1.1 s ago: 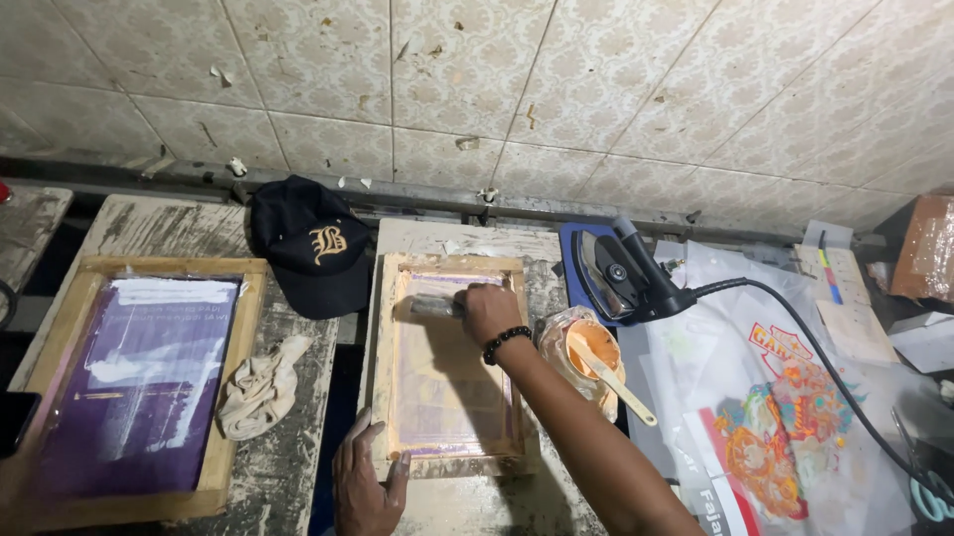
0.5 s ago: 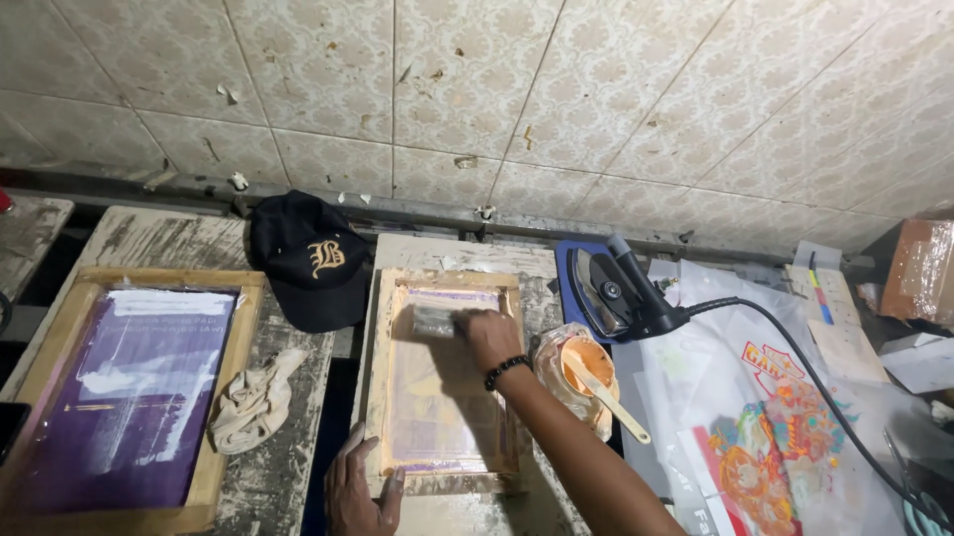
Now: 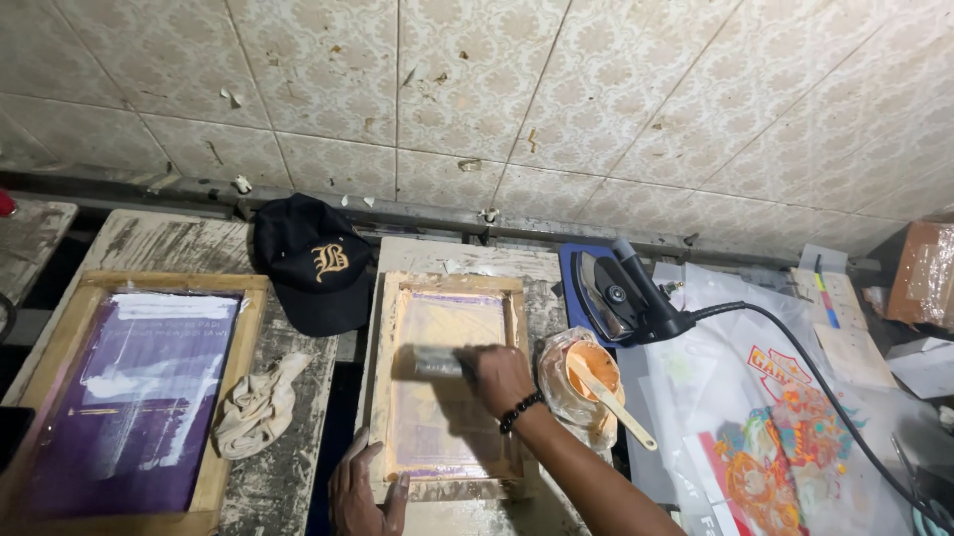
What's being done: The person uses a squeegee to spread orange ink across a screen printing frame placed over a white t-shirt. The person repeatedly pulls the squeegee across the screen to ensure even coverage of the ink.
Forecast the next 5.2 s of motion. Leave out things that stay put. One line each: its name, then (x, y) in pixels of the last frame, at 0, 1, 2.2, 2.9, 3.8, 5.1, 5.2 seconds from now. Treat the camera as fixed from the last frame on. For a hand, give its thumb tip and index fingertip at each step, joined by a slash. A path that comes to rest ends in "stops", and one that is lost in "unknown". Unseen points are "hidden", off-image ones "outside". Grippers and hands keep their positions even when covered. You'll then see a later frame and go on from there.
small squeegee: (443, 362) (437, 395) (441, 398) (442, 313) (442, 394) (449, 339) (446, 308)
right hand: (466, 363)/(458, 354) (457, 389)/(454, 383) (475, 384)/(462, 391) (463, 313)/(466, 325) (455, 399)/(453, 382) (477, 341)/(466, 342) (472, 314)/(473, 319)

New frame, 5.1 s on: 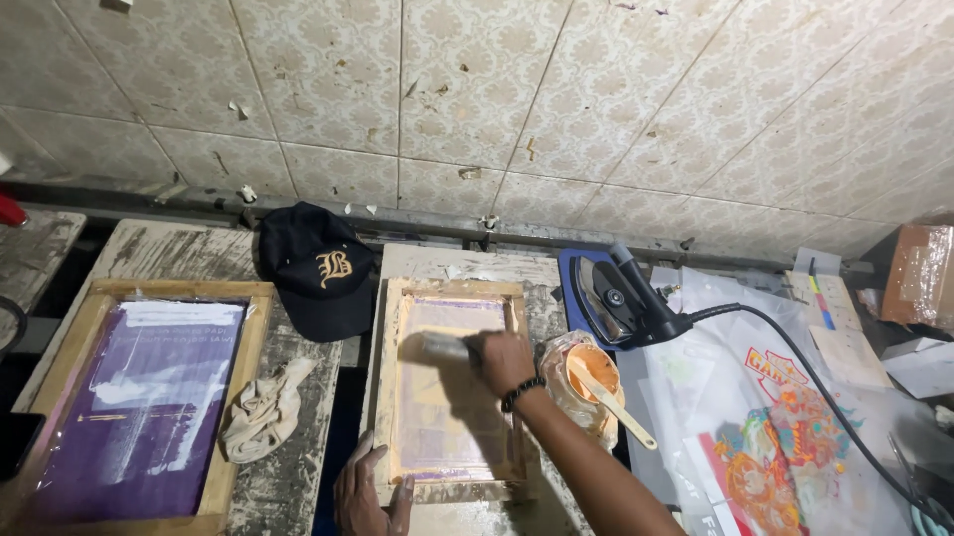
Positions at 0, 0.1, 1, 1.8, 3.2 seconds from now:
small squeegee: (450, 347) (447, 316) (442, 408) (451, 364) (491, 391)
left hand: (408, 478)/(386, 449) (407, 477)/(386, 448) (410, 478)/(387, 447) (410, 477)/(387, 449) (411, 489)/(395, 468)
right hand: (478, 348)/(467, 349) (472, 322)/(473, 326) (461, 407)/(454, 392) (478, 365)/(468, 357) (491, 405)/(497, 383)

